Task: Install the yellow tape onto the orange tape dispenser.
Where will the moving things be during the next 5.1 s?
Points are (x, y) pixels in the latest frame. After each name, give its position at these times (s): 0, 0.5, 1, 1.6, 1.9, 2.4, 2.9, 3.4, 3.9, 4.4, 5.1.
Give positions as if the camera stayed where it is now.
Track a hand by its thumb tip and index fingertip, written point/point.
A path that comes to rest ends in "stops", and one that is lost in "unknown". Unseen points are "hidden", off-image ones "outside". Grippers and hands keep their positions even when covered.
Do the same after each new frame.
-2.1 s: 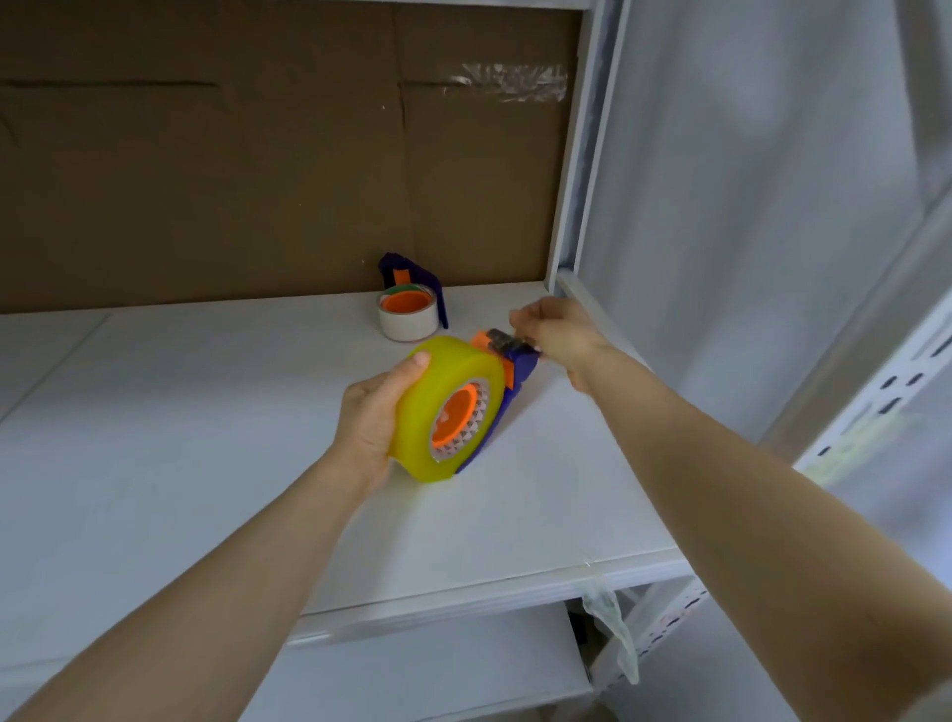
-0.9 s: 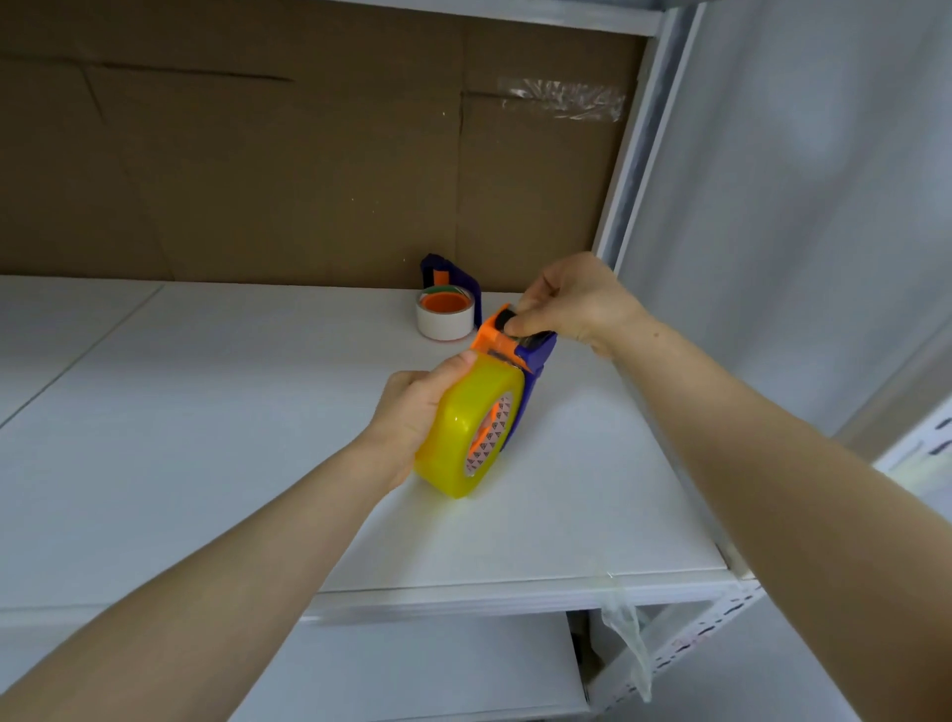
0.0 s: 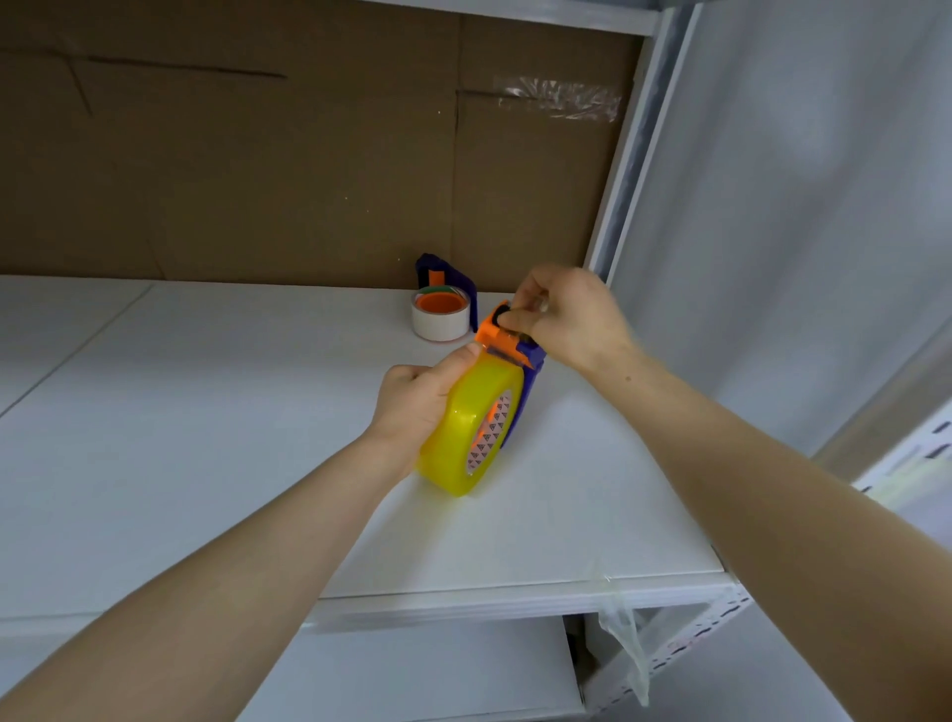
thick yellow tape roll: (470, 423) (481, 413) (485, 412) (484, 411) (481, 415) (465, 404) (539, 413) (570, 427) (544, 434) (525, 428) (532, 421)
orange and blue tape dispenser: (509, 348) (529, 343) (537, 340) (536, 342) (529, 344) (478, 317) (573, 335) (614, 349) (600, 360) (569, 360) (578, 349)
strip of clear tape: hidden hidden (560, 295) (566, 289) (569, 307) (537, 368) (636, 467) (616, 583) (628, 556) stops
left hand: (482, 341)/(476, 371) (511, 363)/(512, 376) (515, 346)/(505, 378) (499, 343)/(502, 369) (481, 346)/(486, 375) (441, 341)/(453, 361) (536, 346)/(532, 376) (573, 358)/(568, 388) (548, 374)/(541, 412) (541, 365)/(521, 406) (561, 393)/(550, 393)
right hand: (498, 313)/(515, 308) (529, 291)/(543, 293) (557, 259)/(575, 265) (571, 250)/(588, 254) (565, 290)/(580, 294) (537, 373)/(542, 374) (594, 481)/(603, 476) (599, 584)/(630, 524) (648, 336)/(641, 312) (586, 328)/(590, 325) (603, 307)/(606, 323)

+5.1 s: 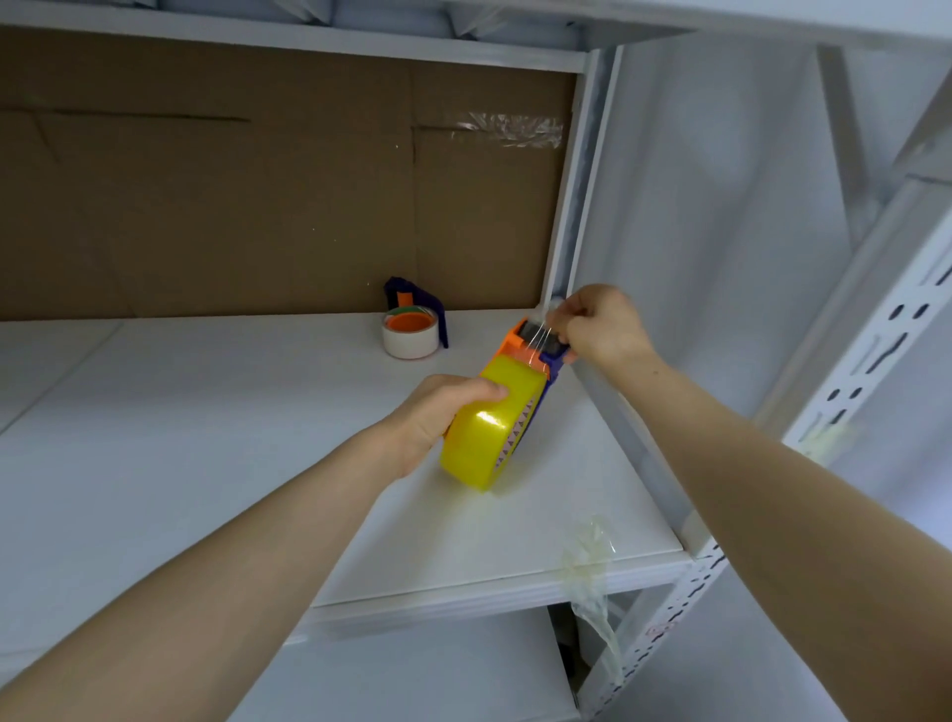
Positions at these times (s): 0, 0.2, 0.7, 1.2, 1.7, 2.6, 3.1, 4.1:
thick yellow tape roll: (494, 423) (491, 424) (488, 408) (487, 415) (470, 425) (458, 431) (453, 430) (272, 412)
orange and blue tape dispenser: (531, 353) (528, 351) (523, 333) (530, 344) (521, 356) (502, 358) (490, 355) (261, 337)
left hand: (518, 394)/(510, 396) (508, 395)/(511, 401) (501, 370)/(502, 376) (510, 376)/(510, 386) (489, 372)/(485, 390) (469, 387)/(464, 406) (457, 376)/(456, 394) (226, 359)/(302, 355)
right hand: (553, 314)/(556, 328) (549, 308)/(556, 323) (555, 283)/(556, 292) (569, 267)/(568, 279) (572, 292)/(569, 309) (534, 303)/(517, 325) (505, 325)/(497, 330) (275, 388)/(273, 374)

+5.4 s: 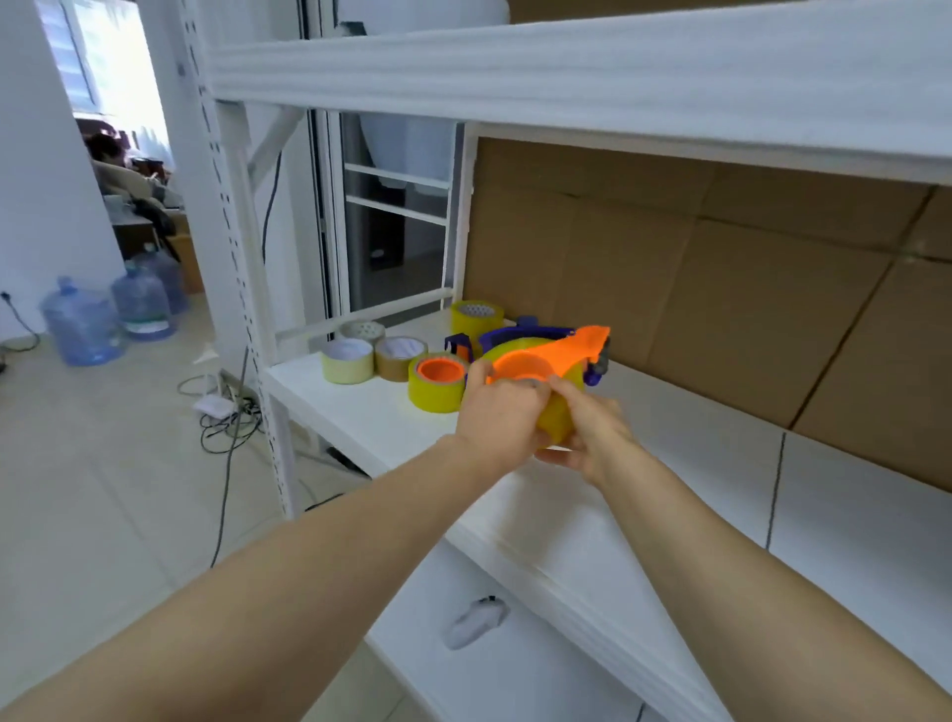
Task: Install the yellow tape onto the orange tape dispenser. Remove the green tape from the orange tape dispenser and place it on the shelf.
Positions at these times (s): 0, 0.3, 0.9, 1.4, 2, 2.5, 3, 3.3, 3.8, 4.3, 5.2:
thick yellow tape roll: (530, 390) (556, 367) (577, 379) (567, 373) (573, 368) stops
orange and blue tape dispenser: (550, 356) (582, 345) (598, 358) (590, 357) stops
left hand: (548, 420)/(545, 383) (558, 374)/(567, 365) (538, 327)/(546, 325) (536, 334)/(550, 335) (946, 565)/outside outside outside outside outside outside outside
right hand: (537, 378)/(554, 401) (566, 340)/(572, 367) (587, 348)/(600, 369) (592, 360)/(592, 369) outside outside outside outside outside outside outside

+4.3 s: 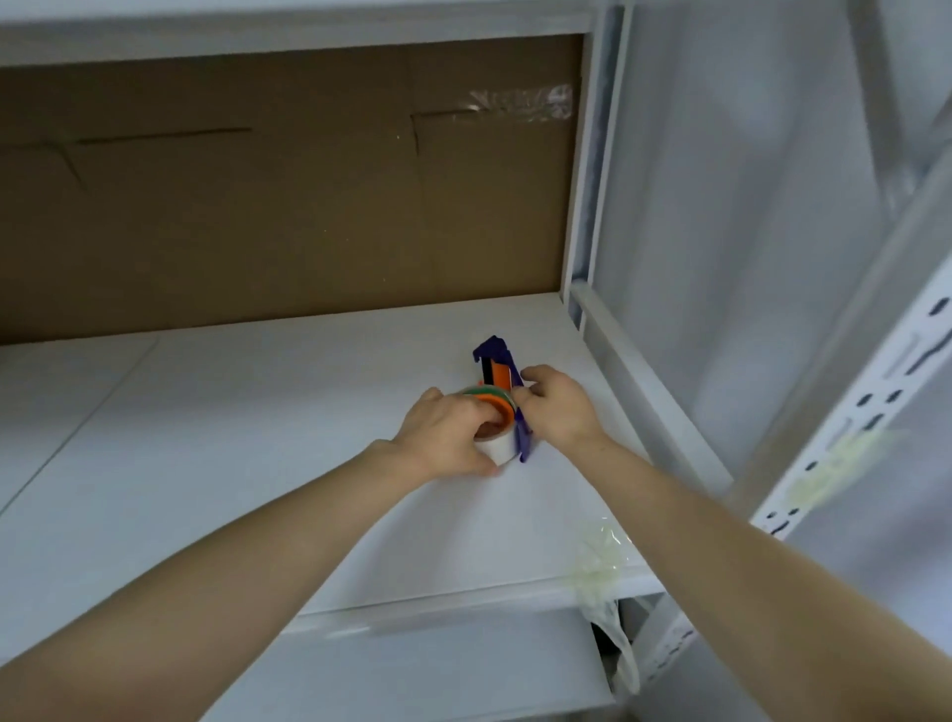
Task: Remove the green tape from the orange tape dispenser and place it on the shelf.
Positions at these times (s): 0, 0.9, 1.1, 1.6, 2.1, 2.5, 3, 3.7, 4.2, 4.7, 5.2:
orange and blue tape dispenser: (501, 386) (495, 420) (497, 426) (485, 412) stops
white tape roll with green core: (486, 423) (483, 408) (491, 379) (384, 346) (84, 432) outside outside outside outside outside outside
left hand: (505, 460)/(492, 438) (495, 423)/(483, 413) (501, 392)/(503, 376) (345, 321)/(378, 326) outside outside outside outside outside outside outside
right hand: (514, 384)/(522, 367) (526, 379)/(512, 370) (533, 381)/(516, 377) (361, 394)/(396, 317) (31, 486)/(108, 365) outside outside outside outside outside outside

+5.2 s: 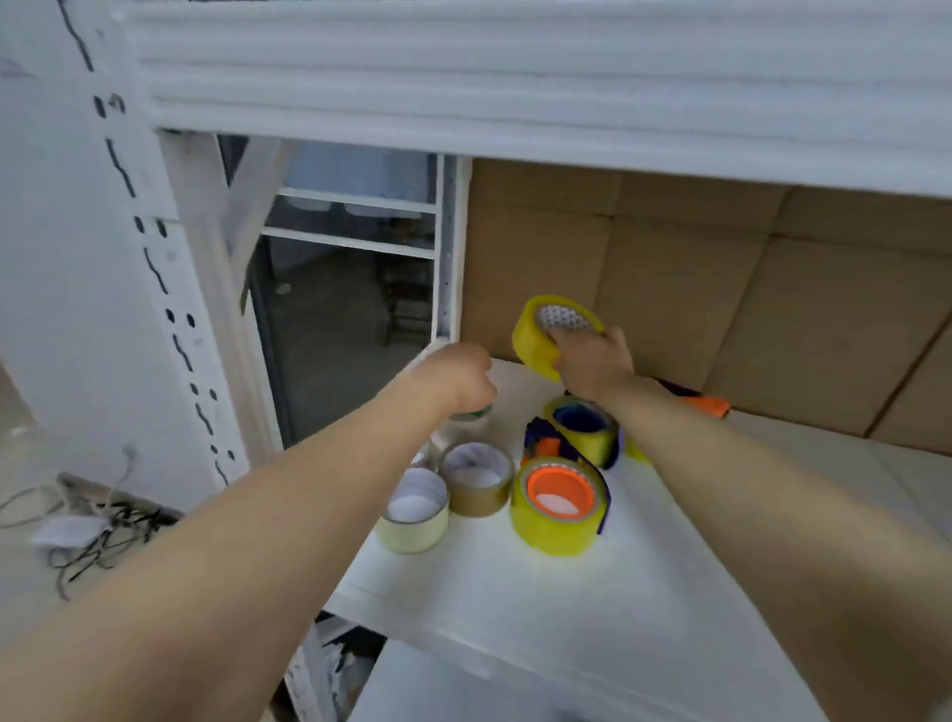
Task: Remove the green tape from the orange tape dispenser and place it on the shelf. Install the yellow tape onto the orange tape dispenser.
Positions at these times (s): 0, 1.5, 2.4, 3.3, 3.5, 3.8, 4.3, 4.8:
yellow tape roll: (559, 336) hidden outside outside outside outside outside outside
left hand: (484, 384)/(480, 367) outside outside outside outside outside outside outside

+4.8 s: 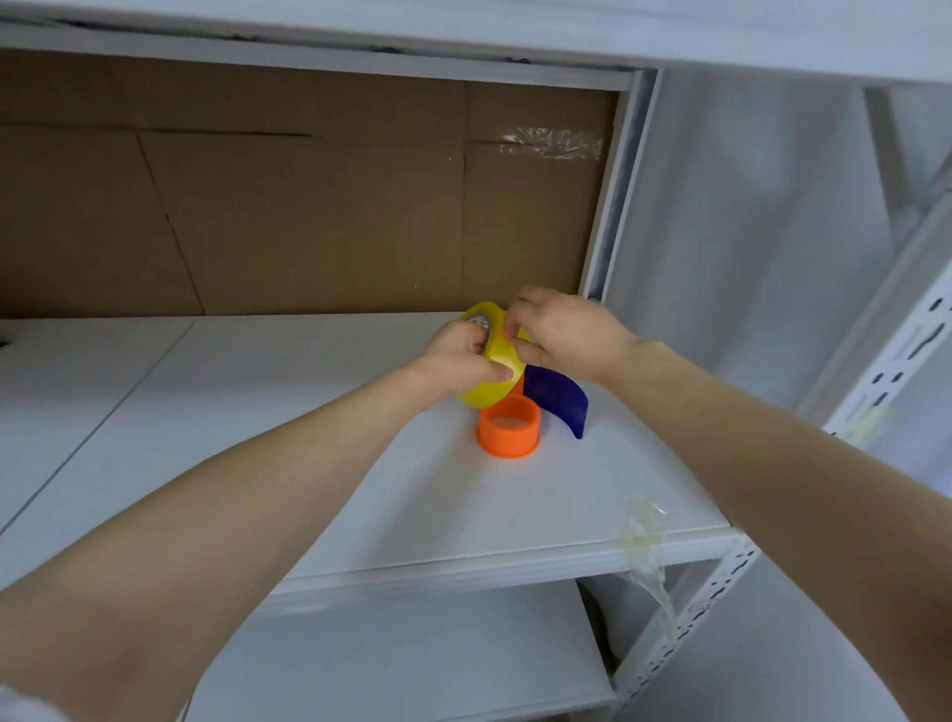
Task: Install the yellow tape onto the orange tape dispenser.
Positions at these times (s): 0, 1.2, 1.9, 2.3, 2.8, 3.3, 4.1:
orange and blue tape dispenser: (522, 414) (519, 414) (530, 387) (521, 390) (531, 347) (514, 367) (520, 343)
yellow tape roll: (491, 354) (478, 378) (515, 422) (516, 424) (526, 391) (537, 404) (515, 403)
left hand: (508, 376)/(508, 360) (511, 394)/(493, 386) (520, 453)/(541, 416) (511, 420)/(481, 415) (509, 376)/(531, 382) (511, 400)/(505, 393) (511, 370)/(529, 382)
right hand: (510, 333)/(506, 320) (553, 386)/(539, 391) (545, 384)/(565, 367) (525, 415)/(548, 395) (540, 401)/(530, 391) (559, 347)/(536, 368) (528, 352)/(512, 376)

